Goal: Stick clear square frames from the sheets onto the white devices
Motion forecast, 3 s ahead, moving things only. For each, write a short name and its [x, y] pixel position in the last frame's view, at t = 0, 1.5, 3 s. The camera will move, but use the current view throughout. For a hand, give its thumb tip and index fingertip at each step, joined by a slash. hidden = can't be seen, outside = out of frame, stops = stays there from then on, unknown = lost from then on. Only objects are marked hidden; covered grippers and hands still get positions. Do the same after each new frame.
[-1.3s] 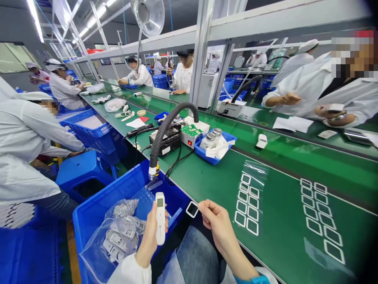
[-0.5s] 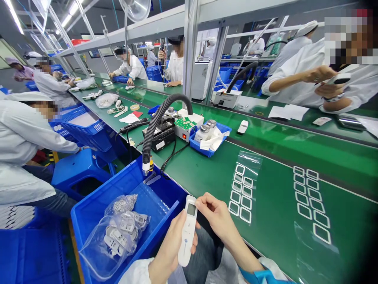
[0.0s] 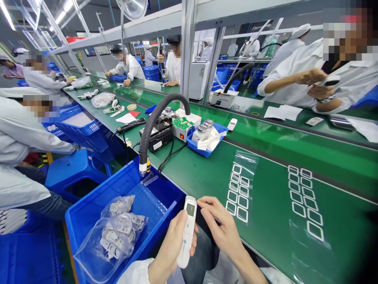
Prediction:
white handheld thermometer: [187, 232] [263, 209] [290, 128]
clear square frame: [190, 209] [261, 217] hidden
clear sheet of square frames: [241, 188] [241, 188] [242, 196]
left hand: [188, 208]/[195, 225] [265, 209]/[250, 228] [250, 161]/[244, 163]
right hand: [203, 210]/[194, 202] [272, 229]/[259, 213] [253, 165]/[250, 170]

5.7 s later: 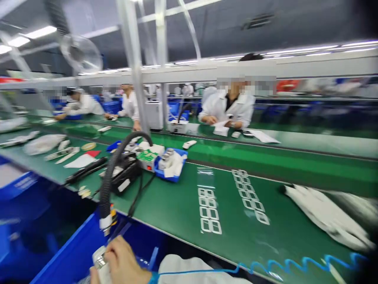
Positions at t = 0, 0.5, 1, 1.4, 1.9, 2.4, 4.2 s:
white handheld thermometer: hidden hidden [180, 252] [187, 264] outside outside hidden
clear square frame: [100, 260] [149, 249] [203, 237] [206, 241] [183, 253] [179, 255] hidden
right hand: [106, 257]/[108, 257] [150, 244]/[152, 243] [207, 234]/[209, 237] [209, 232]/[212, 238] [187, 240]/[190, 248] [189, 254]/[182, 251] unknown

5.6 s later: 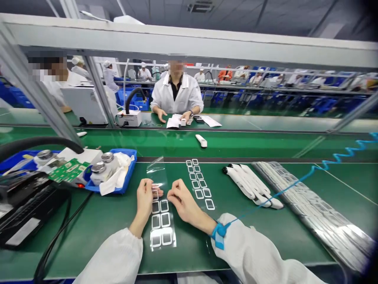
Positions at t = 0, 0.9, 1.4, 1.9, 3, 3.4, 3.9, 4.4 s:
white handheld thermometer: hidden [205, 216] hidden hidden outside hidden hidden hidden
clear square frame: [164, 193] [217, 156] [100, 265] outside outside outside outside outside
clear sheet of square frames: [160, 209] [167, 212] stops
left hand: [154, 179]/[153, 183] [167, 200]/[170, 197] outside outside outside outside outside outside
right hand: [172, 193]/[170, 198] [212, 185]/[221, 163] outside/[110, 266] outside outside outside outside outside

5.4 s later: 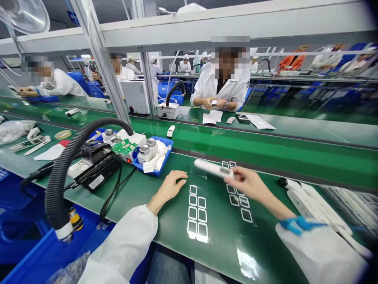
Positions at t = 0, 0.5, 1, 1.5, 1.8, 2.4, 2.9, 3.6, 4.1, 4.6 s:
white handheld thermometer: [214, 169] [243, 145] [242, 137] [242, 137] hidden hidden hidden hidden hidden hidden
white handheld thermometer: hidden hidden hidden hidden hidden hidden hidden hidden [306, 203] [165, 242]
clear square frame: [193, 189] [193, 189] [201, 192] [204, 182] [201, 185] [200, 185] [208, 167] [246, 170] [279, 172] [204, 196]
clear sheet of square frames: [198, 210] [198, 207] [207, 212] [206, 205] [204, 210] [200, 207] [203, 206] [191, 195] [194, 192] [194, 192]
left hand: [185, 180]/[189, 178] [194, 177]/[195, 177] [200, 174]/[199, 188] [202, 174]/[201, 183] [203, 177]/[205, 183] [201, 177]/[202, 184] [200, 174]/[200, 182] [191, 170]/[191, 172] [183, 170]/[184, 171] [163, 245]/[175, 229]
right hand: [226, 178]/[229, 175] [243, 152]/[246, 149] [210, 183]/[211, 188] [216, 177]/[216, 187] [215, 178]/[214, 188] [212, 179]/[210, 183] [213, 181]/[212, 174] [267, 192]/[267, 177] [283, 194]/[283, 177] [188, 241]/[204, 208]

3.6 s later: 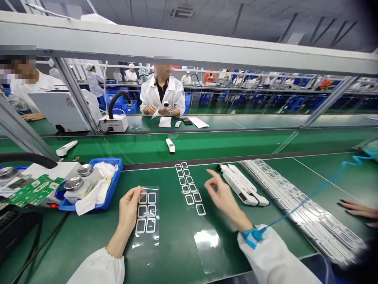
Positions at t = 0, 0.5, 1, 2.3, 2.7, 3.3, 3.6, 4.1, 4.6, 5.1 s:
clear square frame: [192, 167] [213, 161] [157, 212] outside outside outside outside outside outside [167, 242]
clear sheet of square frames: [146, 215] [152, 207] stops
left hand: [142, 187]/[144, 188] [133, 190]/[136, 190] outside/[122, 279] outside outside outside outside outside outside [132, 235]/[145, 243]
right hand: [207, 183]/[204, 170] [218, 178]/[215, 165] outside/[151, 232] outside outside outside outside outside outside [167, 252]/[163, 244]

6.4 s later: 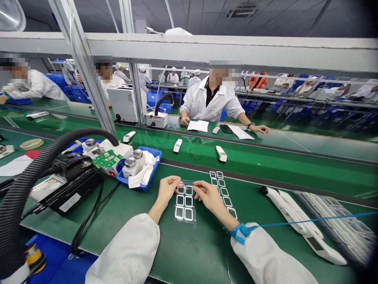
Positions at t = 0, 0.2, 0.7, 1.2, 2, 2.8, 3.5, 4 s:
white handheld thermometer: [295, 221] [295, 221] [295, 221] [295, 221] [232, 207] outside outside outside
clear square frame: [189, 190] [189, 190] [188, 191] [239, 196] [248, 196] outside outside outside
left hand: [183, 179]/[181, 179] [181, 180]/[181, 179] [182, 180]/[181, 179] [184, 181]/[179, 177] [185, 217]/[182, 209] outside outside outside
right hand: [194, 187]/[192, 187] [192, 186]/[191, 187] [192, 188]/[192, 190] [249, 199]/[247, 202] [247, 225]/[248, 207] outside outside outside

